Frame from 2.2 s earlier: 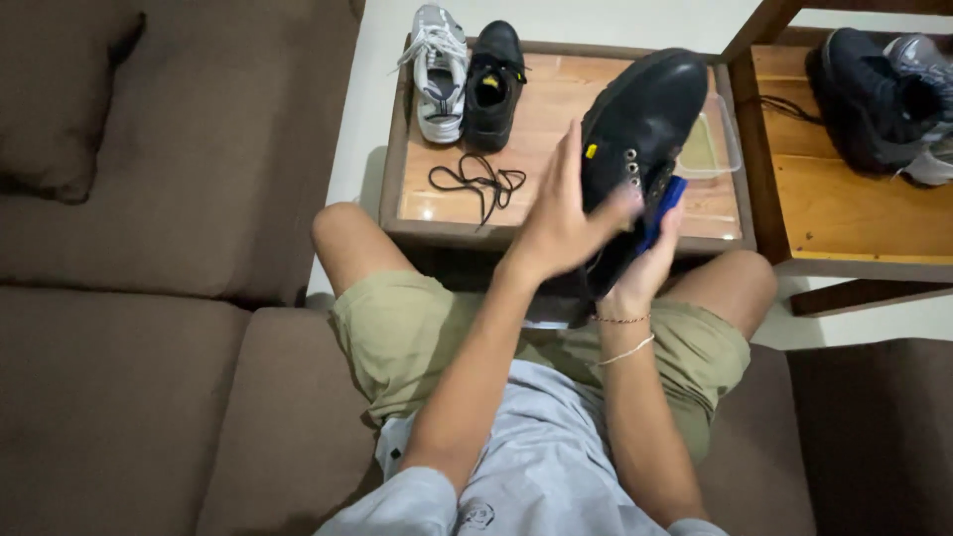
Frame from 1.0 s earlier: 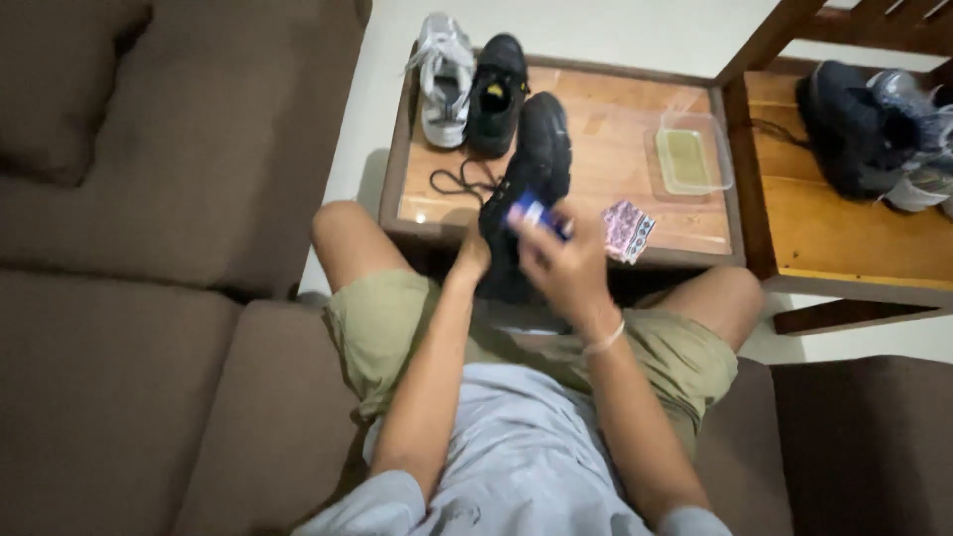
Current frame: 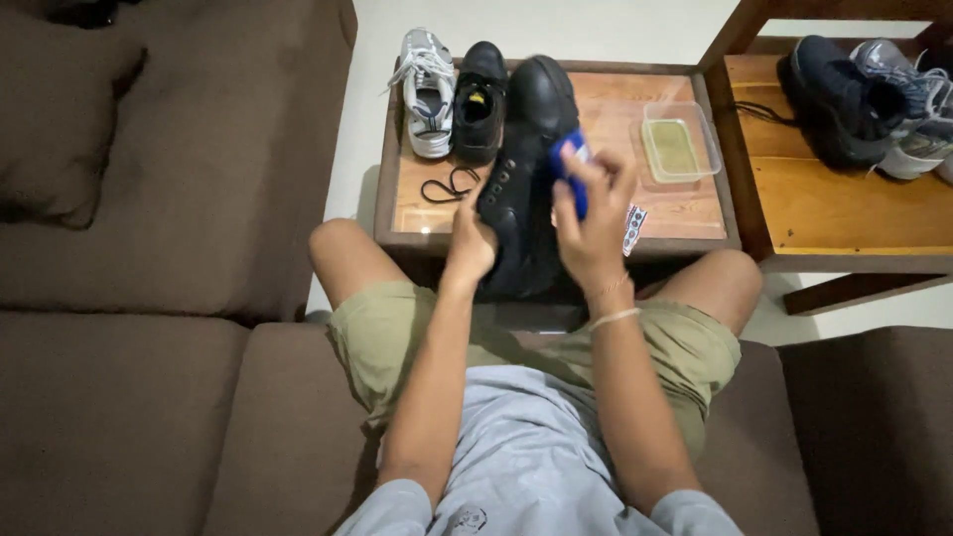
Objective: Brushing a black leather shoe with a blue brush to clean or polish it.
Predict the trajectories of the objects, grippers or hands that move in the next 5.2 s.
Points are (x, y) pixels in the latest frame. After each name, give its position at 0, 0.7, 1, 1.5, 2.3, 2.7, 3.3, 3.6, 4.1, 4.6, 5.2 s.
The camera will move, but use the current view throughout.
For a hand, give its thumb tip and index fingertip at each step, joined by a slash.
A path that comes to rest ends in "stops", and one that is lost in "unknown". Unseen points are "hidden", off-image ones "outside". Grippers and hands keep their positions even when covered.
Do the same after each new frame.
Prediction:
black leather shoe without laces: (530, 176) (544, 142) (540, 116) (538, 139) (557, 160) (552, 164) (557, 167) (551, 167) (525, 153) (513, 150) (531, 151)
blue shoe brush: (573, 171) (549, 199) (561, 134) (536, 161) (577, 193) (585, 158) (621, 89) (596, 137) (557, 186) (538, 174) (549, 166)
left hand: (514, 207)/(501, 176) (503, 196)/(514, 138) (512, 156)/(508, 106) (502, 197)/(510, 145) (506, 205)/(514, 140) (505, 202)/(515, 134) (503, 210)/(520, 134) (511, 207)/(522, 130) (513, 200)/(512, 185) (495, 193)/(493, 178) (508, 184)/(514, 172)
right hand: (561, 187)/(565, 150) (537, 221)/(534, 186) (551, 154)/(551, 115) (521, 184)/(518, 144) (569, 201)/(548, 187) (577, 159)/(562, 143) (604, 111)/(592, 73) (581, 155)/(577, 116) (546, 203)/(542, 171) (524, 193)/(522, 157) (537, 184)/(534, 144)

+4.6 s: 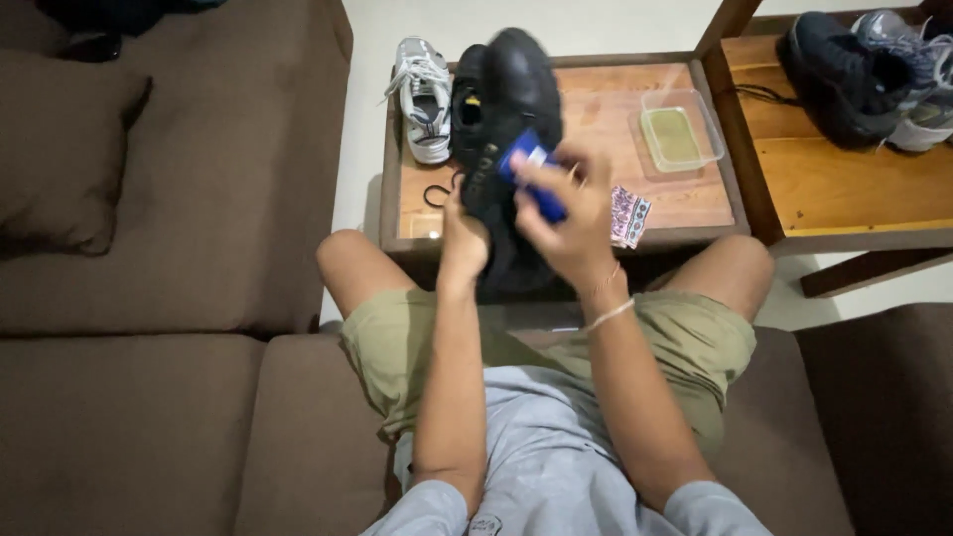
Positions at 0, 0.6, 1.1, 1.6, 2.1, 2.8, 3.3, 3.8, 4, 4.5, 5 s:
black leather shoe without laces: (511, 152) (528, 152) (529, 165) (549, 170) (537, 167) (521, 163) (521, 167) (524, 160) (536, 178) (538, 162) (542, 156)
blue shoe brush: (535, 174) (545, 165) (563, 216) (613, 138) (619, 90) (559, 211) (552, 229) (528, 246) (555, 159) (551, 186) (528, 222)
left hand: (495, 196)/(492, 181) (507, 186)/(512, 173) (505, 188)/(503, 166) (525, 204)/(525, 164) (502, 193)/(501, 142) (503, 199)/(494, 159) (507, 199)/(492, 156) (504, 203)/(485, 151) (503, 207)/(501, 147) (500, 206)/(496, 146) (499, 200)/(494, 143)
right hand: (522, 194)/(518, 158) (534, 184)/(528, 145) (550, 236)/(544, 205) (599, 149)/(589, 120) (600, 102)/(612, 61) (546, 226)/(547, 195) (538, 245)/(535, 216) (519, 263)/(505, 246) (543, 176)/(531, 140) (541, 207)/(530, 178) (523, 236)/(501, 218)

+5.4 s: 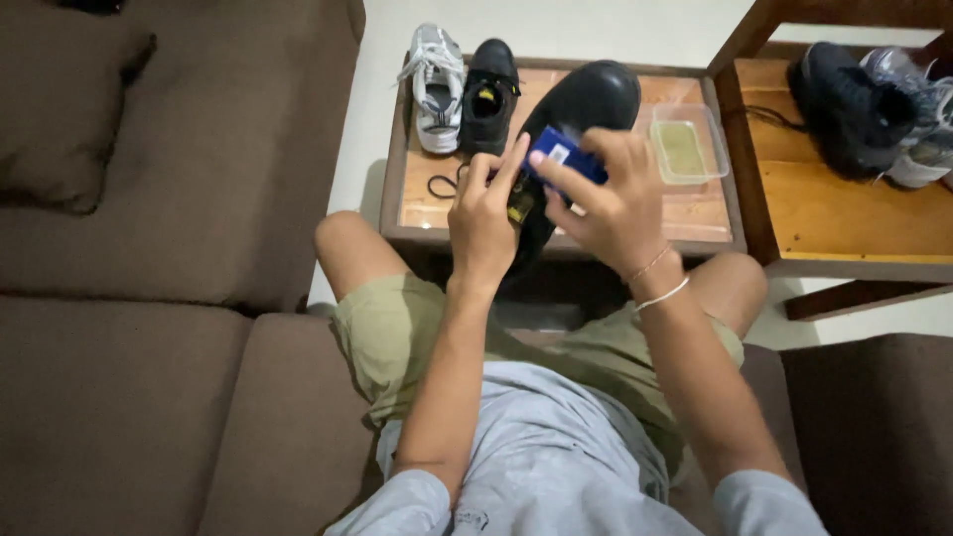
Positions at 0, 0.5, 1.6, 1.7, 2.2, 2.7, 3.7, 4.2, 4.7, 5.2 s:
black leather shoe without laces: (557, 156) (562, 160) (556, 163) (546, 161) (520, 158) (519, 182) (506, 156) (495, 151) (488, 181) (514, 179)
blue shoe brush: (567, 162) (656, 93) (646, 112) (588, 181) (515, 264) (549, 210) (554, 208) (542, 213) (542, 254) (578, 212)
left hand: (510, 182)/(524, 137) (504, 184)/(528, 142) (510, 197)/(514, 141) (518, 199)/(506, 135) (515, 190)/(503, 136) (501, 191)/(496, 155) (474, 179)/(485, 162) (457, 181)/(475, 170) (450, 172)/(464, 166) (432, 216)/(435, 202)
right hand: (552, 177)/(540, 153) (630, 98)/(632, 72) (632, 121)/(631, 84) (582, 194)/(568, 172) (509, 284)/(492, 275) (542, 232)/(524, 212) (540, 222)/(529, 195) (528, 225)/(517, 196) (525, 260)/(527, 244) (564, 225)/(572, 193)

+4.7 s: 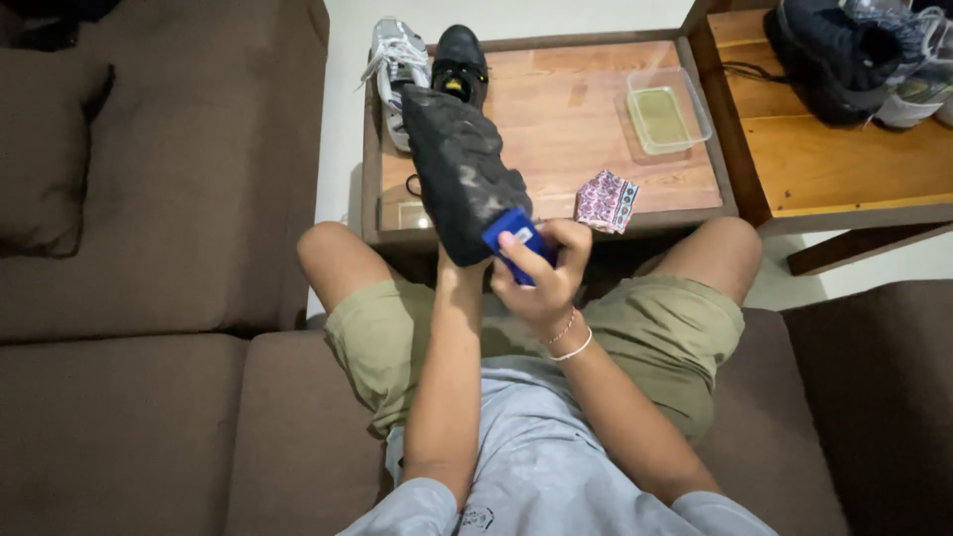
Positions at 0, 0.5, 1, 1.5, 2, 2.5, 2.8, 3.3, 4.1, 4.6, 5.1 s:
black leather shoe without laces: (465, 173) (490, 168) (502, 170) (506, 166) (547, 172) (547, 160) (530, 183) (525, 200) (520, 200) (520, 203) (480, 159)
blue shoe brush: (520, 246) (549, 198) (531, 241) (539, 206) (582, 221) (601, 199) (545, 220) (555, 140) (532, 167) (521, 192) (516, 272)
left hand: (424, 169)/(438, 161) (411, 216)/(414, 201) (412, 240)/(405, 217) (468, 181)/(456, 144) (505, 197)/(526, 137) (551, 197)/(514, 147) (510, 229)/(516, 179) (496, 237)/(515, 200) (496, 226)/(503, 197) (491, 228)/(505, 209) (464, 179)/(495, 178)
right hand: (504, 253)/(501, 238) (537, 213)/(540, 180) (520, 264)/(509, 241) (528, 229)/(522, 196) (587, 188)/(578, 166) (616, 193)/(622, 168) (528, 245)/(517, 227) (547, 149)/(534, 120) (529, 186)/(515, 153) (519, 210)/(498, 184) (511, 292)/(494, 265)

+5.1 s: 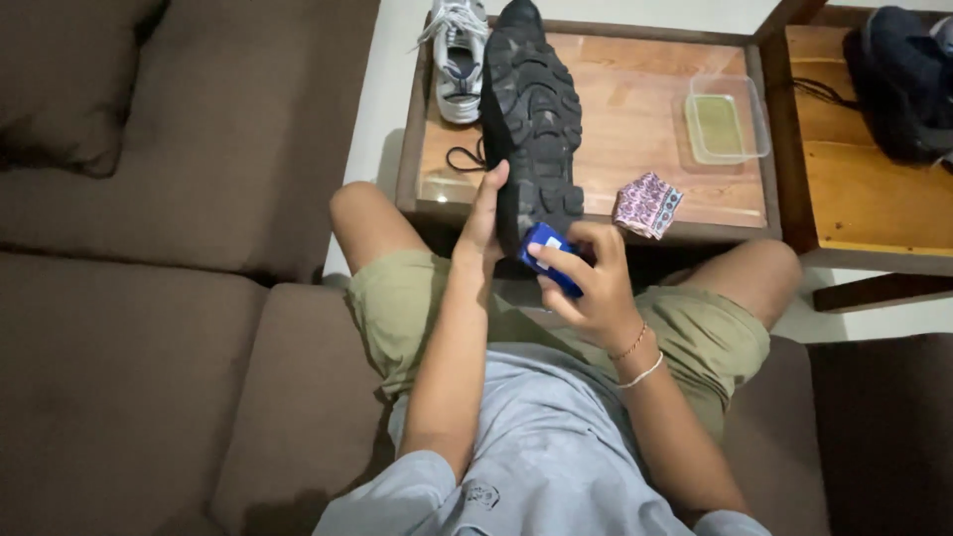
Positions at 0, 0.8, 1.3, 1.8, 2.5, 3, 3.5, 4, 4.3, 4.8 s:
black leather shoe without laces: (533, 137) (500, 123) (533, 159) (540, 158) (567, 154) (582, 166) (570, 171) (600, 122) (599, 105) (601, 106)
blue shoe brush: (552, 258) (587, 222) (591, 206) (576, 216) (617, 202) (623, 131) (605, 137) (595, 149) (591, 147) (617, 111)
left hand: (514, 154)/(543, 159) (487, 146)/(486, 133) (516, 156)/(501, 126) (529, 160)/(511, 130) (571, 203)/(536, 122) (591, 223)/(559, 129) (581, 218)/(550, 126) (585, 219)/(555, 125) (595, 199)/(539, 110) (562, 199)/(539, 112)
right hand: (543, 277)/(532, 247) (580, 230)/(584, 203) (586, 215)/(587, 185) (567, 226)/(569, 196) (610, 213)/(603, 183) (611, 139)/(605, 105) (599, 140)/(583, 112) (587, 160)/(569, 133) (582, 160)/(566, 138) (611, 125)/(601, 97)

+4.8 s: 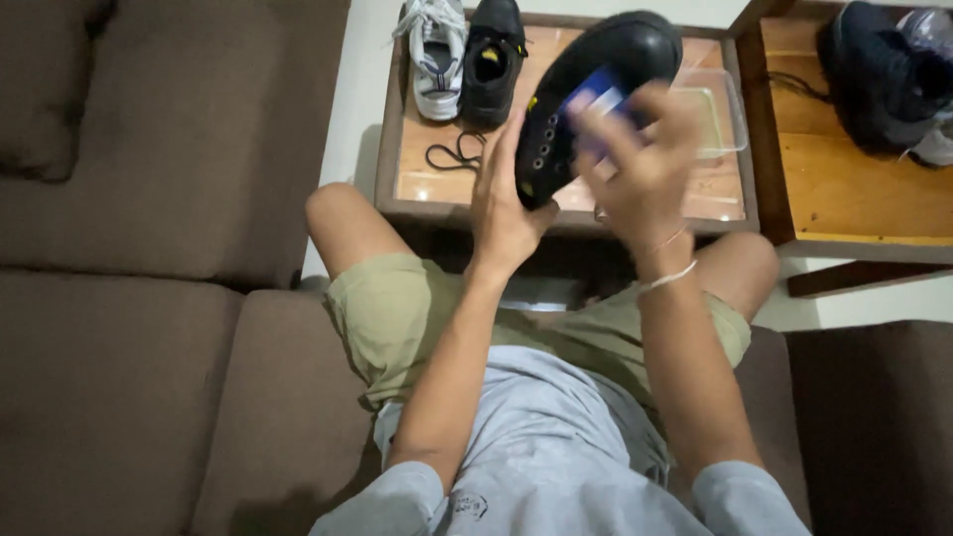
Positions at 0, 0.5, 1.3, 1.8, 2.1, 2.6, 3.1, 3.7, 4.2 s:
black leather shoe without laces: (584, 107) (581, 104) (579, 140) (561, 137) (575, 132) (577, 178) (530, 165) (539, 152) (532, 156)
blue shoe brush: (600, 113) (695, 78) (624, 124) (561, 236) (549, 247) (619, 153) (566, 132) (591, 168) (575, 170)
left hand: (545, 203)/(520, 115) (540, 181)/(511, 110) (572, 203)/(531, 125) (534, 204)/(521, 124) (531, 207)/(528, 132) (557, 214)/(561, 148) (542, 201)/(537, 146) (491, 196)/(497, 142) (505, 173)/(544, 148)
right hand: (594, 127)/(584, 100) (668, 89)/(697, 46) (611, 135)/(630, 91) (546, 253)/(544, 222) (536, 263)/(529, 234) (603, 167)/(604, 126) (551, 148)/(551, 111) (579, 177)/(594, 137) (567, 183)/(577, 143)

